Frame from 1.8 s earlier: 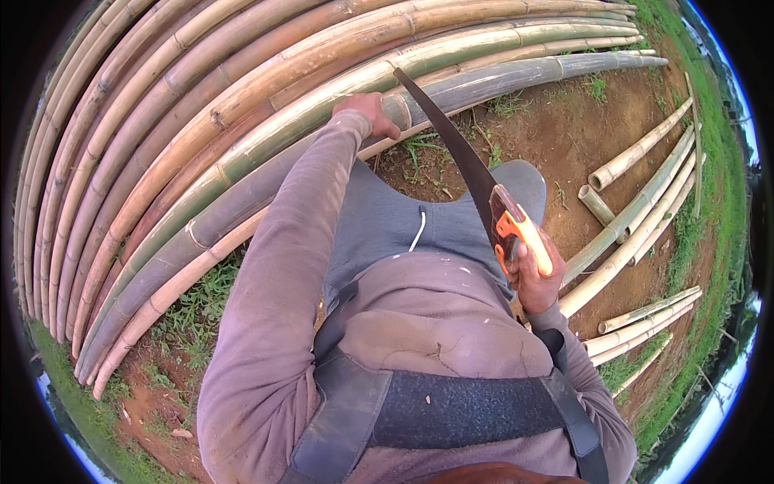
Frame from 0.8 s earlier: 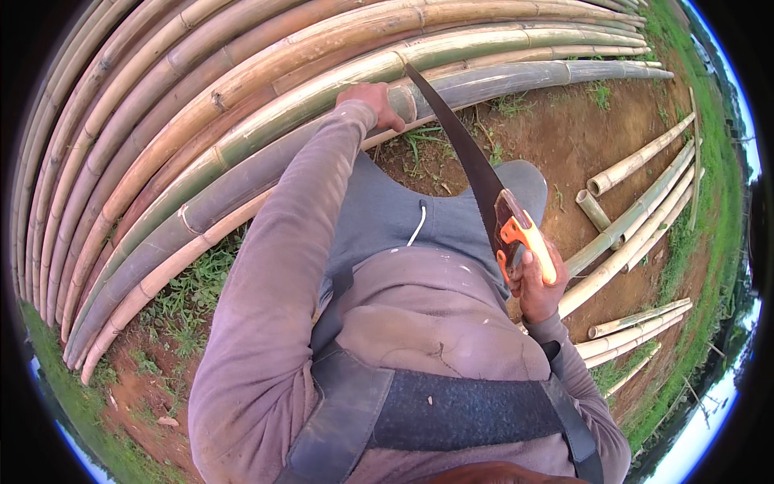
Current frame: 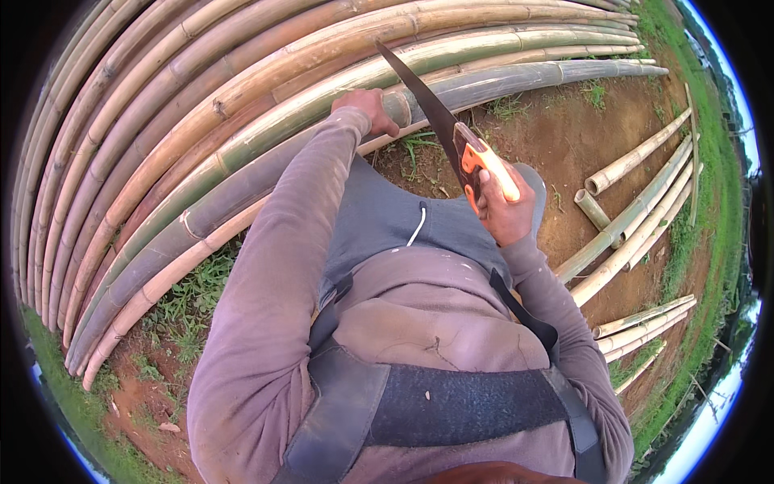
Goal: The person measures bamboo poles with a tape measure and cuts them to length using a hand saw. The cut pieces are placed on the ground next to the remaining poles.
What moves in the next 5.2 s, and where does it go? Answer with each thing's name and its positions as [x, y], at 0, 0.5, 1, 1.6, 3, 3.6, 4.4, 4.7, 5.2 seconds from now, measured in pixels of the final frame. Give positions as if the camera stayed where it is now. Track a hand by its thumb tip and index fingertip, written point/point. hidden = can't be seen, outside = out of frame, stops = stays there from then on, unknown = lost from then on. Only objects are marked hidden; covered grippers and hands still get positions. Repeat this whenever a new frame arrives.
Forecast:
hand saw with orange handle: [452, 131] [442, 120] [457, 151] [473, 182] [479, 189] [445, 128] [487, 197] [440, 120] [446, 134]
right hand: [486, 175]/[487, 160] [475, 162]/[475, 149] [492, 190]/[492, 175] [503, 218]/[503, 197] [511, 228]/[510, 206] [477, 167]/[477, 153] [512, 232]/[513, 209] [470, 156]/[472, 147] [480, 170]/[479, 161]

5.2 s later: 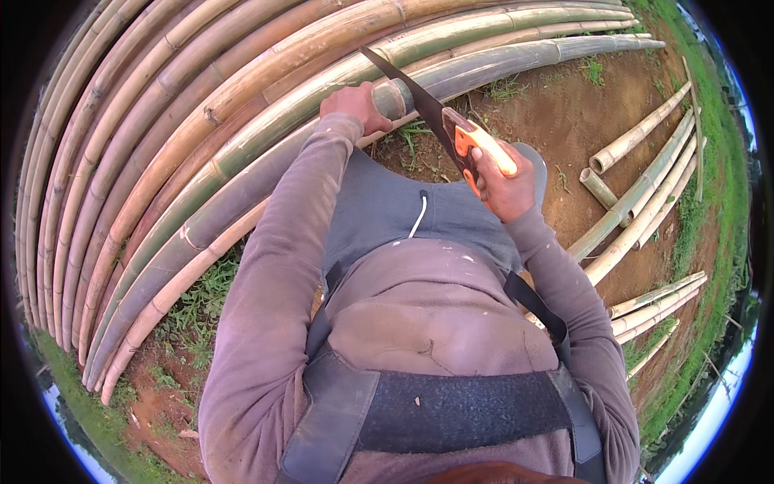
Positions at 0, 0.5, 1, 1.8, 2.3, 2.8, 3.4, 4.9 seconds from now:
hand saw with orange handle: [440, 121] [457, 144] [477, 170] [438, 119] [424, 109] [472, 164] [448, 122] [475, 158]
long grey-green bamboo pole: [244, 194] [244, 194] [242, 197] [241, 195] [229, 202] [214, 216] [214, 212] [226, 208]
right hand: [478, 156]/[477, 146] [499, 185]/[496, 170] [507, 197]/[504, 182] [472, 154]/[470, 148] [447, 137]/[447, 125] [498, 198]/[504, 176] [478, 169]/[483, 153] [504, 196]/[505, 180]

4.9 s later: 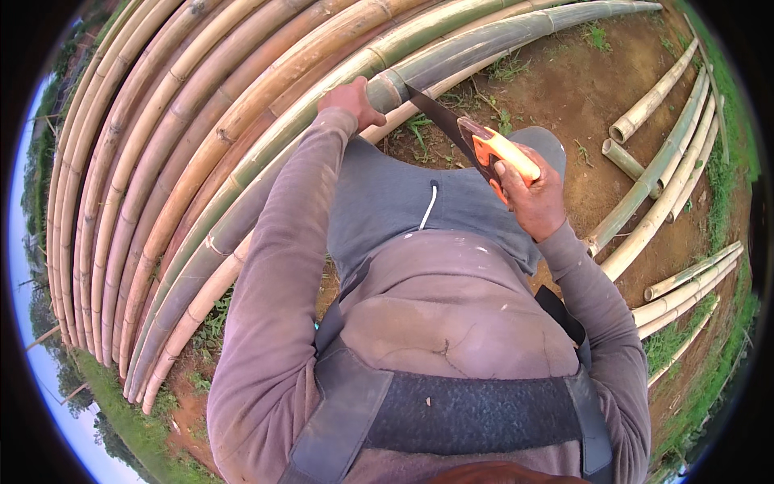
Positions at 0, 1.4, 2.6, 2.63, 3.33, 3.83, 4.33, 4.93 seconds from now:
hand saw with orange handle: [464, 136] [443, 116] [427, 87] [431, 92] [436, 108] [633, 136] [586, 223] [586, 223]
long grey-green bamboo pole: [242, 218] [228, 239] [226, 247] [224, 247] [227, 242] [312, 128] [220, 126] [301, 116]
left hand: [381, 119]/[361, 91] [374, 131]/[349, 92] [382, 137]/[357, 94] [384, 135]/[358, 91] [378, 134]/[351, 93] [349, 110]/[332, 68] [284, 66]/[276, 24] [334, 104]/[322, 81]
right hand: [500, 169]/[500, 153] [479, 167]/[485, 144] [471, 160]/[482, 154] [467, 155]/[478, 150] [462, 149]/[474, 146] [632, 182]/[631, 182] [491, 304]/[516, 308] [492, 302]/[513, 303]

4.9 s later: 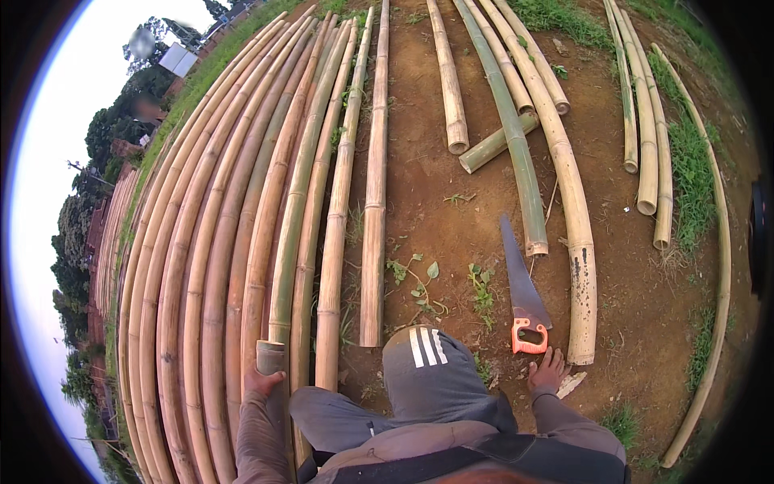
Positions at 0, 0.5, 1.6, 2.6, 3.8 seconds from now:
long grey-green bamboo pole: [273, 393] [321, 366] hidden [320, 14] outside
left hand: [282, 373]/[267, 363] [334, 378]/[307, 360] [230, 284]/[221, 282] outside outside
right hand: [533, 366]/[550, 347] [437, 287]/[441, 275] [570, 133]/[585, 136] outside outside

